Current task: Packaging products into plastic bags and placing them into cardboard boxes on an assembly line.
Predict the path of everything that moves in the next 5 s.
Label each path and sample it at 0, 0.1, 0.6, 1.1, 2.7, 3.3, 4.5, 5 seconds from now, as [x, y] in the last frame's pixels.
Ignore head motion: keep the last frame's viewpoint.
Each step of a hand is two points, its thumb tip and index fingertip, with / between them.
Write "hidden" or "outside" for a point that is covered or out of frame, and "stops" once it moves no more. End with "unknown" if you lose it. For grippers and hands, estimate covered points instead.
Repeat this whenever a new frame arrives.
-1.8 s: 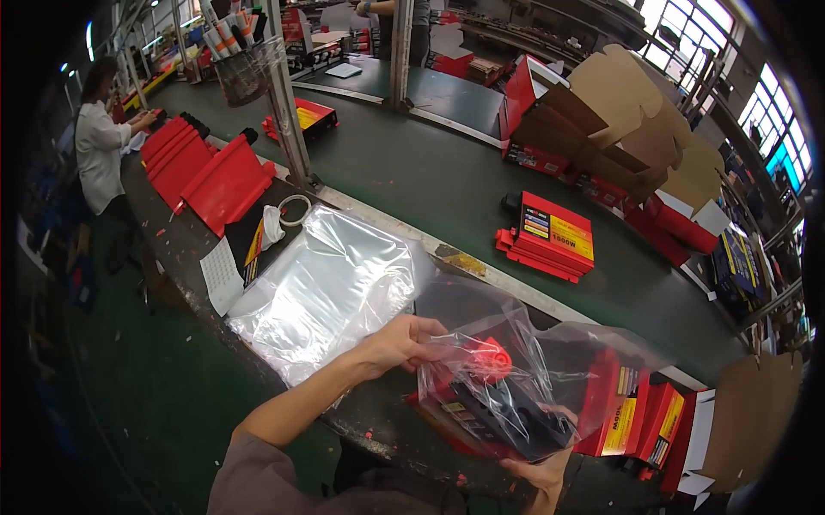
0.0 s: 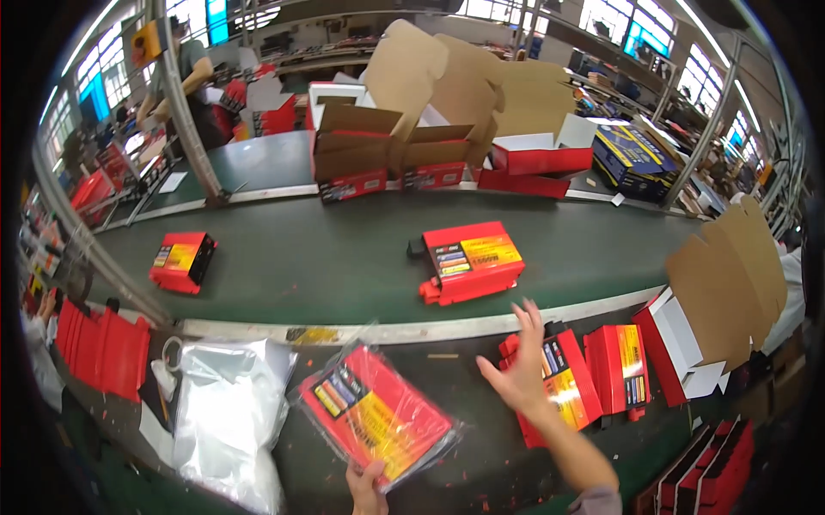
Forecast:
red power inverter: [375, 415] [380, 416] [353, 423] [350, 428] [351, 499] [378, 448] [339, 475] outside
clear plastic bag: [375, 409] [379, 412] [354, 418] [352, 425] [347, 492] [374, 443] [339, 470] outside
red power inverter: [470, 263] [470, 263] [493, 263] [481, 265] [424, 234] stops
red power inverter: [554, 386] [554, 386] [554, 386] [554, 386] [503, 405] [528, 403] stops
red cardboard box with open lid: [679, 345] [679, 345] [679, 345] [679, 345] [679, 345] [679, 345] [658, 309] [334, 446]
left hand: [381, 465]/[370, 447] [381, 466]/[371, 458] [359, 484]/[351, 474] [338, 482]/[335, 473] outside/[343, 507] [384, 493]/[376, 477] outside/[315, 504] outside
right hand: [481, 364]/[511, 313] [484, 327]/[484, 259] [499, 292]/[476, 232] [488, 282]/[475, 227] [485, 405]/[520, 368] [426, 491]/[437, 460] [649, 370]/[649, 361] [367, 511]/[338, 484]

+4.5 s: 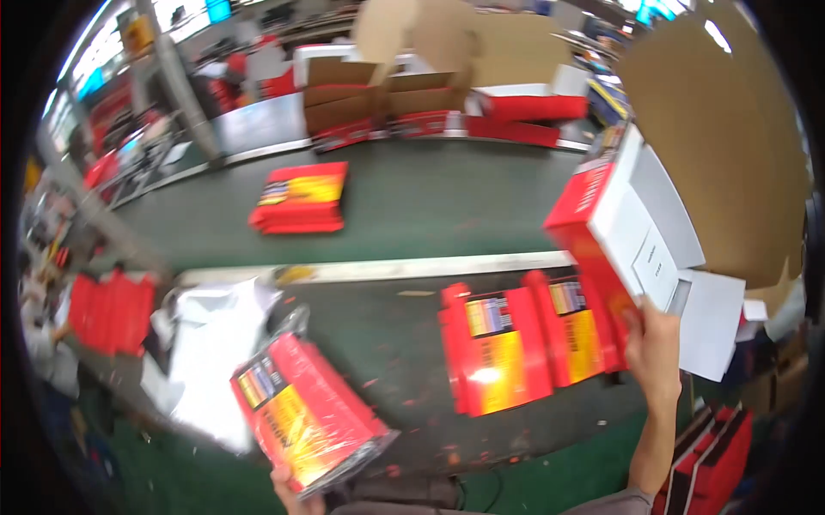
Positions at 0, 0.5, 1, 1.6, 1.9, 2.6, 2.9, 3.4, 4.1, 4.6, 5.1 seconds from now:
red power inverter: [307, 412] [215, 455] [371, 378] [298, 389] [246, 383] [282, 343] [503, 206] [577, 210] [624, 203] stops
clear plastic bag: [307, 407] [213, 451] [370, 373] [300, 386] [248, 379] [283, 340] [502, 205] [577, 210] [624, 203] stops
red power inverter: [302, 198] [302, 198] [302, 198] [302, 198] [302, 198] [302, 198] [302, 198] [302, 198] [484, 252] [577, 303] [641, 379]
red cardboard box with open lid: [632, 245] [299, 379] [264, 389] [303, 382] [260, 375] [285, 339] [498, 205] [576, 205] [621, 201] stops
left hand: [281, 464]/[288, 446] outside/[228, 489] [351, 495]/[346, 466] [236, 388]/[230, 357] [199, 393]/[195, 371] [181, 349]/[186, 334] [424, 185]/[421, 180] [535, 191]/[526, 176] [349, 321]/[350, 316] [453, 372]/[433, 345] [448, 376]/[424, 350]
right hand: [627, 317]/[626, 306] [331, 451]/[302, 420] [390, 416]/[414, 367] [321, 379]/[331, 356] [292, 390]/[292, 354] [404, 341]/[397, 332] [604, 221]/[603, 225] [638, 217]/[642, 228] [485, 221]/[455, 174] [610, 250]/[615, 203] [658, 343]/[685, 309]

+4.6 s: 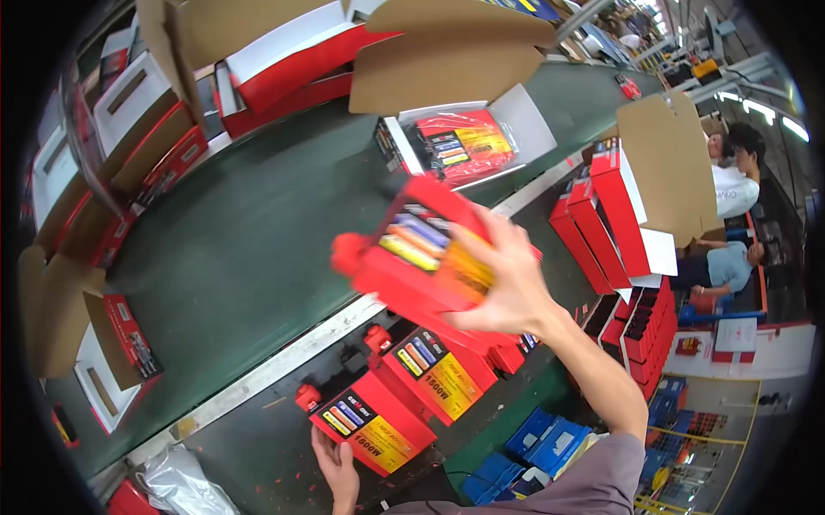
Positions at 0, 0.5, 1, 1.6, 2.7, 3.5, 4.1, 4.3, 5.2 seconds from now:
red power inverter: [441, 264] [548, 321] [549, 274] [556, 277] hidden hidden hidden hidden hidden
red power inverter: [370, 425] [372, 425] [373, 430] [379, 423] [374, 455] stops
red cardboard box with open lid: [116, 358] [116, 358] [116, 358] [116, 358] [254, 394] [531, 315] stops
left hand: [345, 444]/[316, 423] [344, 444]/[312, 430] [346, 445]/[314, 429] [370, 433]/[336, 419] [182, 476]/[169, 435] outside outside outside outside
right hand: [460, 315]/[461, 230] [542, 351]/[573, 304] [551, 300]/[566, 260] [548, 298]/[554, 272] [393, 405]/[436, 371] [536, 414]/[554, 409] outside/[276, 498] outside/[297, 500] [359, 513]/[371, 511]

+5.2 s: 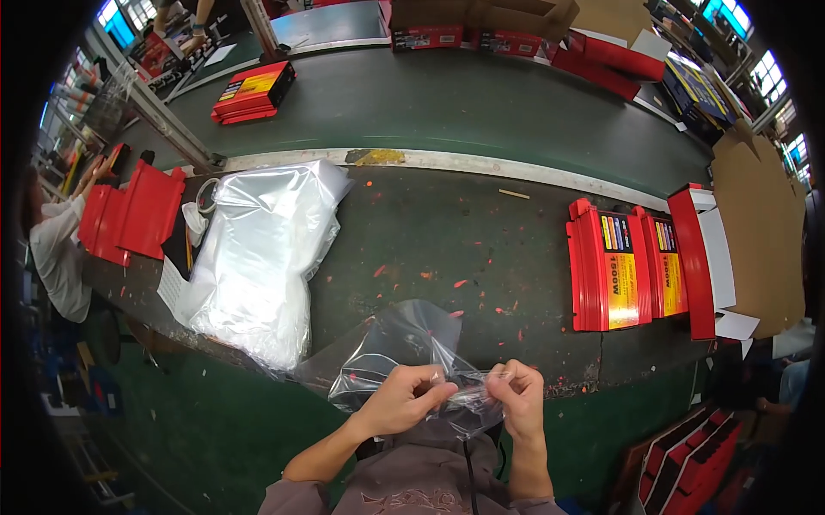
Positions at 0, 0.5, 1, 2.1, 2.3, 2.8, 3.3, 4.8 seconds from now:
clear plastic bag: [402, 367] [420, 358] [408, 383] [377, 48] [395, 51] [463, 77] [500, 95] [545, 109]
red power inverter: [254, 93] [254, 93] [254, 93] [318, 82] [332, 78] [376, 47] [473, 86] [585, 134]
left hand: [454, 390]/[439, 402] [435, 389]/[429, 412] [417, 365]/[439, 334] [305, 79]/[281, 100] [303, 76]/[292, 86] [365, 45]/[337, 44] [455, 86]/[438, 53] [502, 54]/[498, 59]
right hand: [486, 382]/[501, 388] [448, 420]/[458, 393] [509, 338]/[510, 357] [350, 51]/[354, 55] [368, 53]/[371, 58] [457, 78]/[447, 86] [486, 159]/[465, 167] [584, 109]/[581, 108]

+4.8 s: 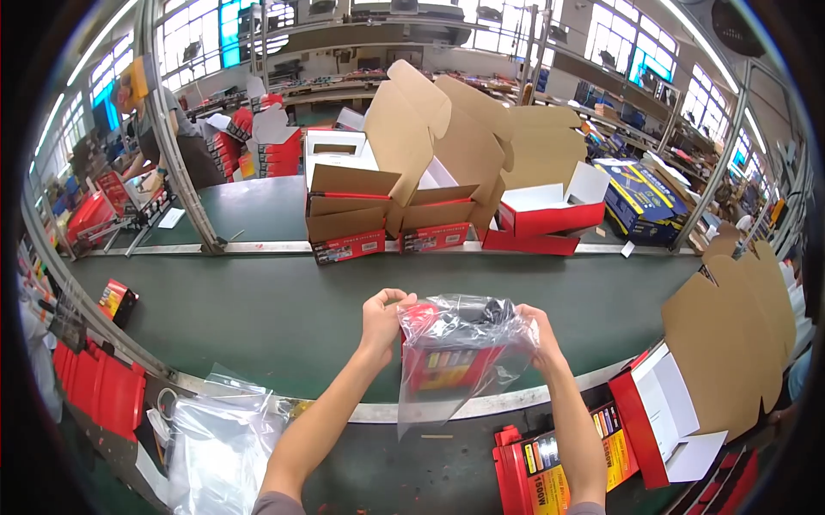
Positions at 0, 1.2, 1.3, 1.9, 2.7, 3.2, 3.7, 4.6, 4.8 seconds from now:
clear plastic bag: [462, 350] [516, 339] [517, 340] [551, 343] [470, 367] [483, 361] [527, 354] [519, 326] [523, 337]
red power inverter: [458, 345] [458, 345] [458, 345] [458, 345] [466, 346] [488, 353] [512, 344] [489, 335] [497, 335]
left hand: [413, 293]/[409, 298] [468, 298]/[465, 307] [468, 298]/[465, 307] [496, 306]/[498, 317] [414, 312]/[415, 314] [436, 314]/[442, 309] [466, 309]/[478, 313] [460, 323]/[443, 296] [494, 346]/[465, 306]
right hand: [509, 323]/[506, 324] [563, 316]/[561, 328] [565, 314]/[561, 325] [593, 312]/[590, 318] [540, 323]/[532, 337] [549, 332]/[539, 339] [553, 345]/[554, 343] [517, 333]/[518, 328] [544, 323]/[535, 322]

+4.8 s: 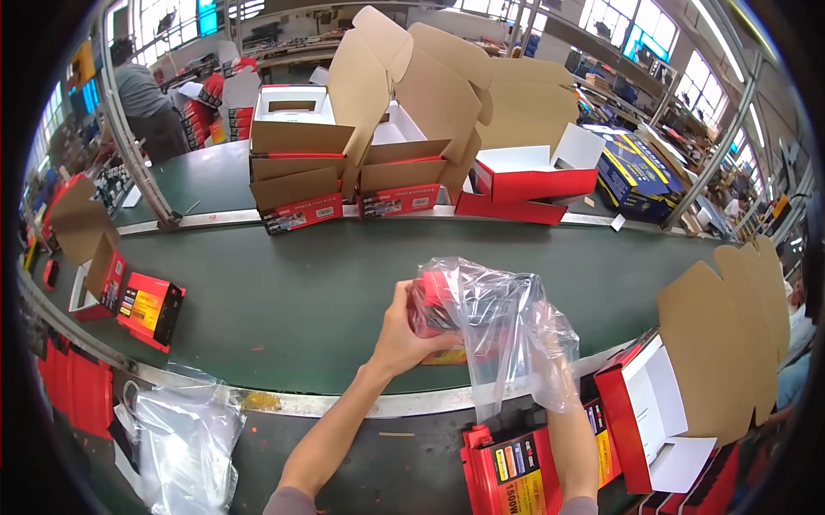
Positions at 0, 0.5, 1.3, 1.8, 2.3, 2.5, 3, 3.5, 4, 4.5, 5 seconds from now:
clear plastic bag: [500, 322] [528, 315] [563, 304] [567, 286] [513, 327] [516, 304] [494, 288] [206, 327] [149, 269] [145, 300] [156, 299]
red power inverter: [470, 315] [496, 314] [532, 313] [549, 305] [509, 340] [510, 315] [494, 292] [210, 329] [150, 271] [146, 302] [157, 301]
red power inverter: [149, 309] [149, 309] [149, 309] [149, 309] [149, 309] [149, 309] [149, 309] [149, 309] [149, 309] [149, 309] [264, 333]
left hand: [464, 337]/[430, 286] [480, 343]/[457, 299] [491, 294]/[488, 295] [489, 306]/[489, 296] [467, 370]/[451, 322] [468, 372]/[456, 322] [479, 332]/[478, 327] [240, 433]/[234, 386] [209, 479]/[208, 469] [221, 493]/[218, 484] [273, 363]/[268, 353]
right hand: [525, 304]/[516, 301] [545, 281]/[537, 279] [543, 341]/[550, 291] [553, 346]/[564, 313] [494, 382]/[500, 345] [505, 373]/[511, 335] [548, 320]/[530, 310] [225, 390]/[235, 363] [144, 251]/[156, 251] [155, 314]/[155, 296] [325, 362]/[321, 280]

